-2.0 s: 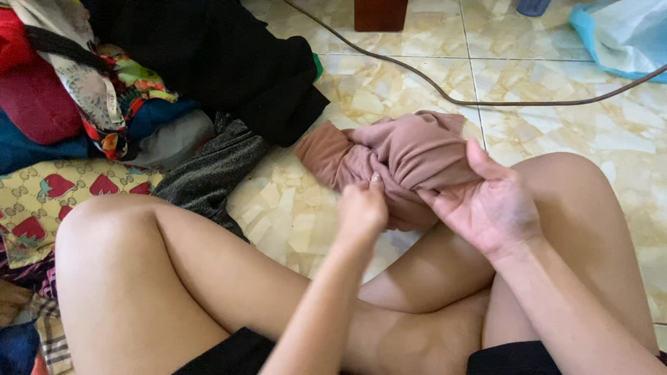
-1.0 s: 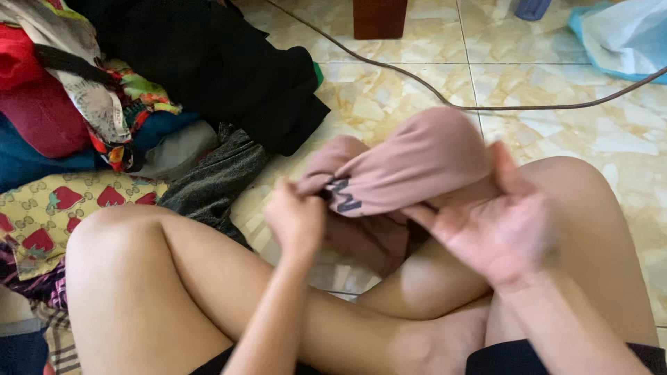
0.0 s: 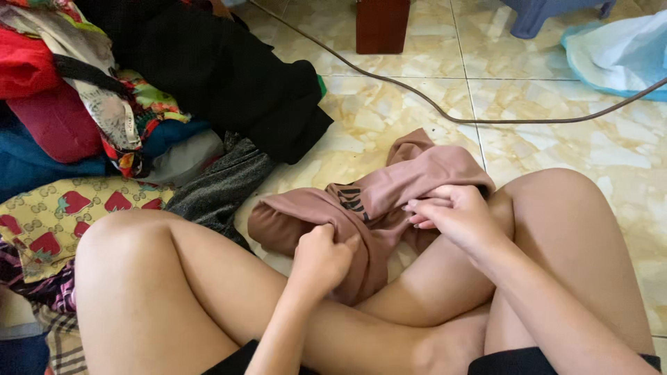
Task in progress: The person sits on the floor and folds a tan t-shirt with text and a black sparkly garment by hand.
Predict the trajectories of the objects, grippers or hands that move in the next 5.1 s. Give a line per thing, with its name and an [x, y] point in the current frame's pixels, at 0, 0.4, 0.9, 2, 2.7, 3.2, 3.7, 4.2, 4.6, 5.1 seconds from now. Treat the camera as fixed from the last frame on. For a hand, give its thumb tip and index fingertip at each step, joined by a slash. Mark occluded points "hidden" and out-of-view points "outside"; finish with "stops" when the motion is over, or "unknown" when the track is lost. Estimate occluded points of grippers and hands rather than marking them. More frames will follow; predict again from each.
tan t-shirt with black text: [370, 206] [306, 187] [317, 200] [338, 241] [326, 217] [329, 201] [404, 188] [426, 215] [415, 231] [402, 188]
left hand: [362, 243]/[340, 244] [193, 212]/[224, 186] [348, 220]/[348, 227] [295, 216]/[308, 200] [208, 161]/[282, 126] [220, 125]/[297, 107] [400, 107]/[377, 131] [406, 117]/[374, 123] [291, 160]/[285, 163] [221, 106]/[267, 117]
right hand: [407, 211]/[413, 203] [412, 202]/[430, 170] [383, 182]/[380, 177] [362, 237]/[352, 238] [351, 269]/[343, 259] [418, 289]/[434, 291] [446, 130]/[423, 146] [513, 127]/[500, 132] [585, 167]/[577, 154] outside

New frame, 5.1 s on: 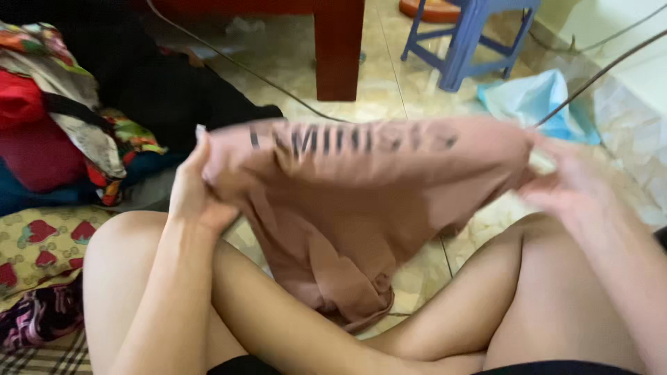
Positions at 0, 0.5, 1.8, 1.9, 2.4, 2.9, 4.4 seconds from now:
tan t-shirt with black text: [360, 198] [356, 214] [406, 24] [391, 69] [399, 165] [392, 57] [375, 177]
left hand: [209, 133]/[247, 143] [259, 113]/[255, 120] outside outside/[220, 3] [260, 112]/[260, 125] outside [270, 123]/[247, 114]
right hand: [530, 134]/[537, 139] [475, 157]/[461, 155] outside [563, 24]/[557, 26] [526, 136]/[520, 140] [573, 33]/[563, 37] [500, 142]/[499, 143]

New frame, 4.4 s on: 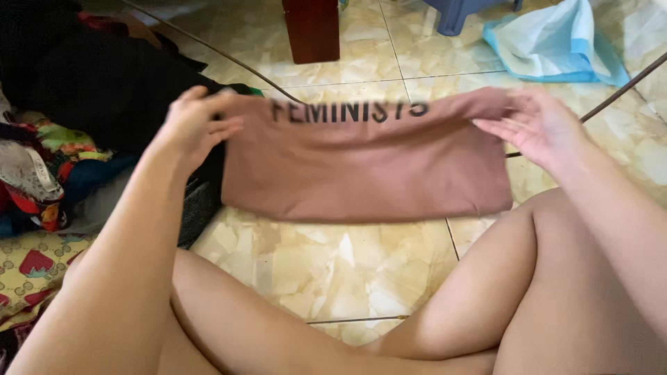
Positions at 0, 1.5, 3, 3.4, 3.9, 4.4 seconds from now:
tan t-shirt with black text: [365, 156] [365, 190] [369, 198] [370, 199] [374, 199] [379, 198]
left hand: [229, 104]/[203, 93] [273, 211]/[239, 215] [260, 214]/[228, 221] [260, 215]/[238, 218] [261, 214]/[243, 218] [260, 216]/[244, 216]
right hand: [518, 98]/[515, 99] [485, 115]/[485, 131] [504, 142]/[510, 149] [520, 117]/[523, 110] [504, 134]/[508, 140] [519, 117]/[522, 126]

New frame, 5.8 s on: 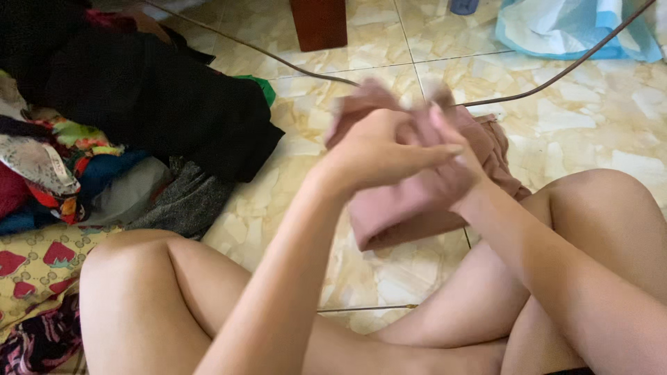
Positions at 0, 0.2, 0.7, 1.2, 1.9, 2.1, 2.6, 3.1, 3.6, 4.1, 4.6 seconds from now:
tan t-shirt with black text: [422, 182] [420, 177] [428, 177] [427, 178] [420, 180] [427, 177] [427, 174] [425, 177] [426, 180] [445, 156] [450, 173]
left hand: [444, 163]/[433, 158] [380, 184]/[374, 180] [410, 144]/[399, 140] [469, 140]/[471, 133] [422, 133]/[425, 123] [432, 119]/[431, 116] [380, 173]/[373, 164] [345, 222]/[355, 212] [354, 233]/[361, 225] [354, 232]/[363, 228] [381, 228]/[374, 223]
right hand: [426, 116]/[398, 138] [440, 143]/[429, 150] [428, 154]/[426, 149] [443, 137]/[439, 139] [416, 188]/[432, 153] [426, 177]/[448, 140] [477, 188]/[482, 178] [504, 192]/[500, 196] [437, 143]/[460, 136] [470, 105]/[466, 103] [493, 133]/[522, 143]

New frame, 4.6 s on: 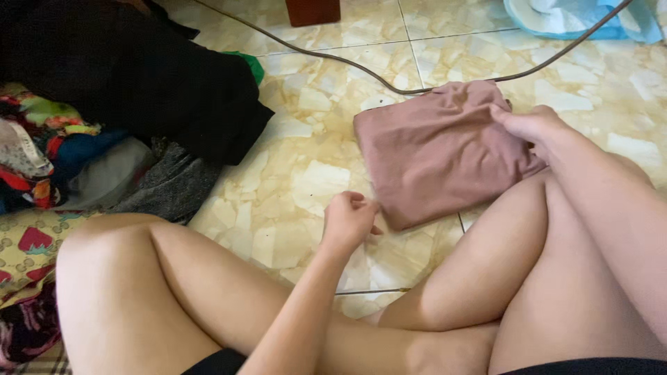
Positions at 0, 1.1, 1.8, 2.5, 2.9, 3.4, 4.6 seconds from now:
tan t-shirt with black text: [443, 154] [366, 197] stops
left hand: [372, 209]/[365, 205] [389, 206]/[339, 164] [398, 206]/[341, 168] [434, 244]/[394, 176] [432, 276]/[418, 202] [431, 240]/[432, 228] [326, 206]/[295, 201]
right hand: [488, 113]/[516, 124] [357, 165]/[356, 140] [401, 134]/[408, 130] [357, 156]/[350, 139] [359, 163]/[357, 148] [363, 164]/[361, 149] [441, 228]/[456, 219]

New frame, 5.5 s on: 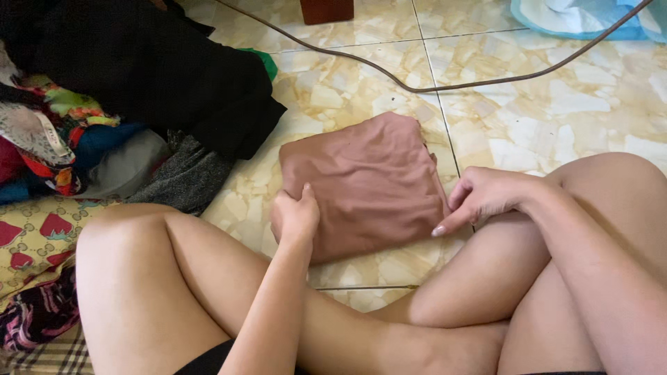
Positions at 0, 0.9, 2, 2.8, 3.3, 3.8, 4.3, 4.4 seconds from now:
left hand: [311, 194]/[297, 204] [377, 194]/[355, 159] [370, 188]/[355, 157] stops
right hand: [440, 237]/[456, 229] [372, 175]/[380, 138] [381, 153]/[379, 127] [390, 196]/[383, 173] stops

